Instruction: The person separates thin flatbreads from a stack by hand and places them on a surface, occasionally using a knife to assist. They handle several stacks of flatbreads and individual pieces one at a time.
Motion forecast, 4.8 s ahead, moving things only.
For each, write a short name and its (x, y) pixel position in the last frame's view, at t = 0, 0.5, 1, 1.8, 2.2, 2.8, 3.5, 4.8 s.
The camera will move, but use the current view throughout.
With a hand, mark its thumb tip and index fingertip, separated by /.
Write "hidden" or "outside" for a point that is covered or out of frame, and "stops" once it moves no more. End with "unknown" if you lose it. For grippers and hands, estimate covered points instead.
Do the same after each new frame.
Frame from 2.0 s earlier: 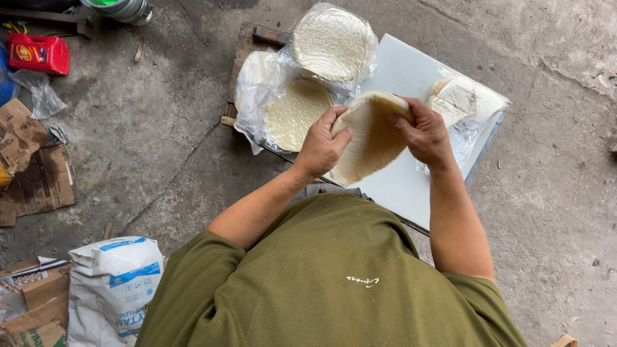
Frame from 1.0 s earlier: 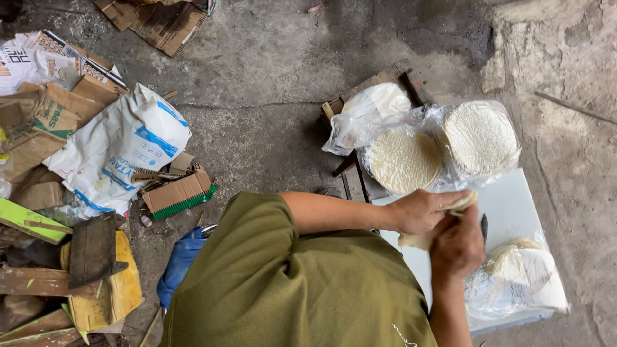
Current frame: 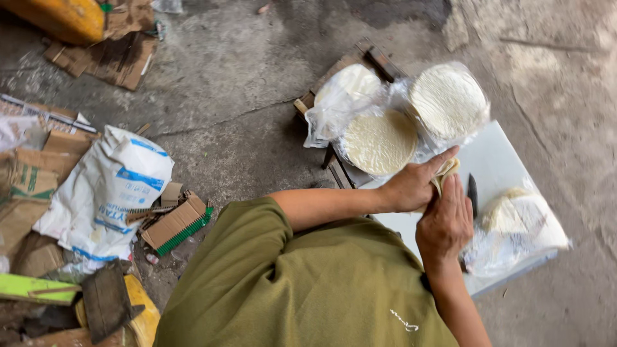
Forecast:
small stack of round flatbreads: (443, 177) (454, 194) (451, 178) (465, 189) (475, 181) (476, 182) (473, 183) (423, 197)
left hand: (449, 191)/(458, 149) (442, 177)/(457, 153) (444, 186)/(466, 154) (440, 186)/(475, 160) (440, 191)/(476, 178) (439, 191)/(474, 177) (436, 192)/(473, 186) (420, 182)/(423, 180)
right hand: (450, 183)/(464, 169) (481, 191)/(490, 178) (466, 186)/(481, 176) (490, 197)/(492, 199) (469, 193)/(457, 192) (457, 193)/(450, 189) (468, 197)/(451, 192) (425, 188)/(422, 190)

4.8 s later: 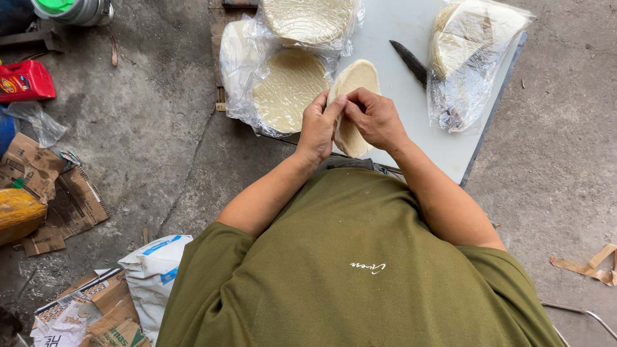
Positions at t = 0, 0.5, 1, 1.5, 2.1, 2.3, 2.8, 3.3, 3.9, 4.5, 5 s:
small stack of round flatbreads: (354, 106) (351, 99) (359, 108) (345, 108) (331, 105) (319, 100) (312, 100) (310, 100) (313, 94) (315, 93) (324, 88)
single thin round flatbread: hidden hidden hidden (381, 109) (399, 122) (405, 120) (402, 118) (402, 118) (396, 111) stops
left hand: (339, 96)/(342, 86) (342, 98)/(346, 96) (349, 95)/(355, 91) (327, 94)/(332, 94) (309, 87)/(314, 86) (297, 84)/(300, 82) (289, 83)/(290, 80) (287, 84)/(287, 80) (284, 84)/(286, 79) (285, 84)/(289, 81) (292, 91)/(303, 83)
right hand: (344, 101)/(346, 102) (370, 91)/(366, 93) (368, 93)/(370, 97) (406, 105)/(404, 109) (425, 114)/(428, 120) (432, 114)/(436, 125) (435, 119)/(481, 118) (496, 104)/(490, 99) (429, 119)/(440, 109) (423, 125)/(436, 121) (319, 113)/(325, 103)

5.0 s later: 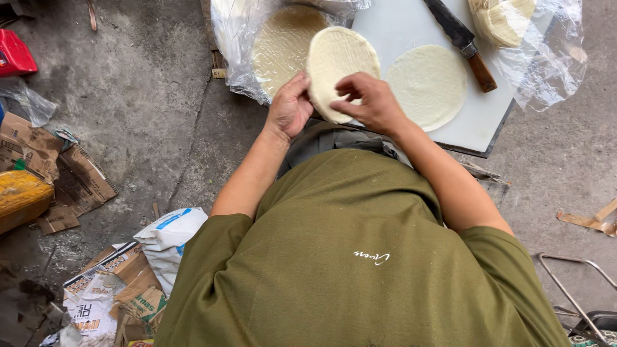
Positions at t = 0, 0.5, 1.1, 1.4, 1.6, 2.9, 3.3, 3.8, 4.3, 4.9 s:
small stack of round flatbreads: (342, 72) (344, 70) (347, 70) (349, 70) (349, 69) (347, 77) (357, 87) (357, 80) (354, 74) (364, 71)
single thin round flatbread: hidden hidden hidden hidden hidden hidden hidden (361, 76) (348, 95) (367, 91)
left hand: (306, 77)/(318, 66) (316, 76)/(322, 60) (318, 78)/(326, 61) (325, 81)/(327, 61) (326, 81)/(328, 62) (325, 83)/(329, 68) (339, 84)/(334, 67) (336, 76)/(335, 69) (357, 70)/(355, 50) (337, 69)/(346, 52)
right hand: (339, 103)/(344, 90) (327, 97)/(327, 93) (331, 90)/(330, 86) (331, 89)/(332, 85) (333, 87)/(333, 86) (356, 73)/(358, 73) (339, 71)/(349, 70) (376, 64)/(378, 62) (346, 77)/(361, 59) (396, 65)/(391, 49)

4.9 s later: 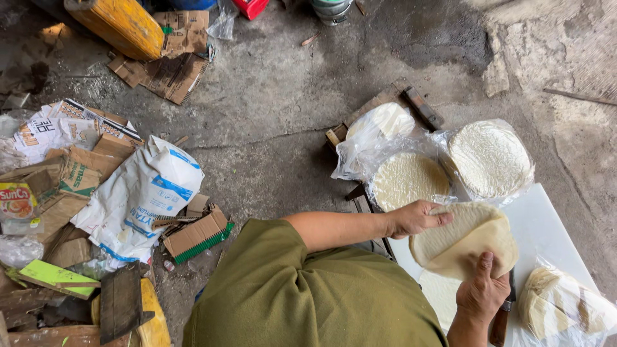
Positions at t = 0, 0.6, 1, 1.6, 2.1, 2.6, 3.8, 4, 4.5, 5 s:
small stack of round flatbreads: (461, 237) (445, 209) (428, 198) (421, 201) (428, 207) (442, 206) (442, 211) (443, 209) (442, 214) (445, 216)
single thin round flatbread: (472, 247) (511, 270) (555, 298) (468, 279) (474, 287) stops
left hand: (447, 219)/(455, 219) (426, 190)/(433, 191) (412, 178)/(418, 179) (408, 181)/(411, 184) (412, 178)/(424, 188) (423, 183)/(441, 192) (422, 209)/(432, 191) (424, 210)/(430, 190) (426, 211)/(433, 197) (427, 216)/(438, 201)
right hand: (490, 255)/(491, 246) (542, 300)/(538, 291) (569, 303)/(562, 290) (481, 297)/(488, 295) (466, 287)/(495, 290) (413, 215)/(419, 215) (421, 229)/(422, 227) (421, 227)/(422, 227) (430, 216)/(428, 216) (440, 212)/(435, 213)

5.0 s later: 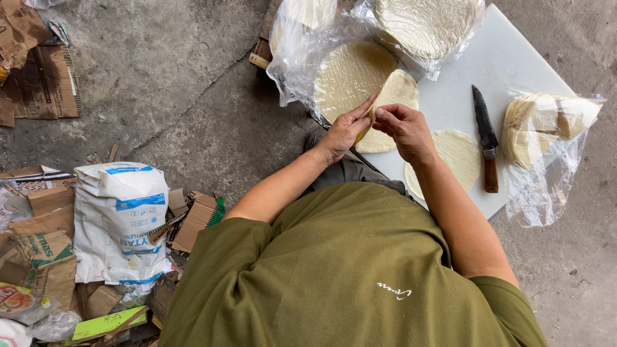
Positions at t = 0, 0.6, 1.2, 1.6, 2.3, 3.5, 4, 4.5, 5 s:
small stack of round flatbreads: (389, 110) (381, 94) (384, 126) (377, 121) (394, 111) (368, 114) (366, 115) (376, 118) (378, 123)
single thin round flatbread: hidden hidden hidden hidden (401, 121) (434, 153) (437, 162) (452, 160) (452, 160)
left hand: (371, 118)/(376, 94) (366, 103)/(372, 93) (374, 111)/(374, 110) (370, 114)/(369, 104) (375, 106)/(378, 96) (355, 88)/(357, 90) (353, 89)/(356, 90) (364, 97)/(365, 99) (377, 114)/(373, 108)
right hand: (382, 110)/(377, 111) (366, 104)/(372, 105) (379, 107)/(379, 110) (383, 110)/(386, 107) (411, 116)/(418, 111) (457, 152)/(456, 157) (458, 168)/(469, 170) (428, 147)/(433, 144) (395, 103)/(385, 111)

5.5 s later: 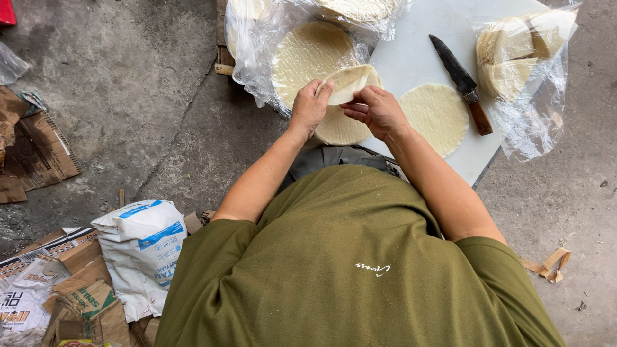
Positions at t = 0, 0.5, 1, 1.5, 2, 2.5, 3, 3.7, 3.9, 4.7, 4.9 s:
small stack of round flatbreads: (347, 103) (353, 97) (360, 86) (358, 95) (339, 95) (338, 90) (340, 89) (354, 83) (370, 86) (375, 86) (380, 84)
single thin round flatbread: hidden hidden hidden (386, 103) (393, 108) (427, 114) (429, 115) (445, 131) (445, 131) hidden hidden
left hand: (337, 84)/(334, 90) (350, 97)/(345, 93) (350, 90)/(355, 89) (339, 87)/(345, 82) (319, 82)/(323, 81) (312, 78)/(310, 75) (316, 78)/(306, 64) (330, 75)/(317, 48) (351, 66)/(353, 36) (368, 67)/(366, 38) (365, 64)/(368, 41)
right hand: (359, 91)/(355, 93) (355, 93)/(360, 92) (365, 90)/(372, 82) (406, 79)/(402, 82) (423, 90)/(419, 94) (460, 107)/(459, 113) (448, 109)/(459, 111) (401, 88)/(409, 74) (380, 71)/(391, 44) (377, 67)/(388, 40) (383, 63)/(391, 45)

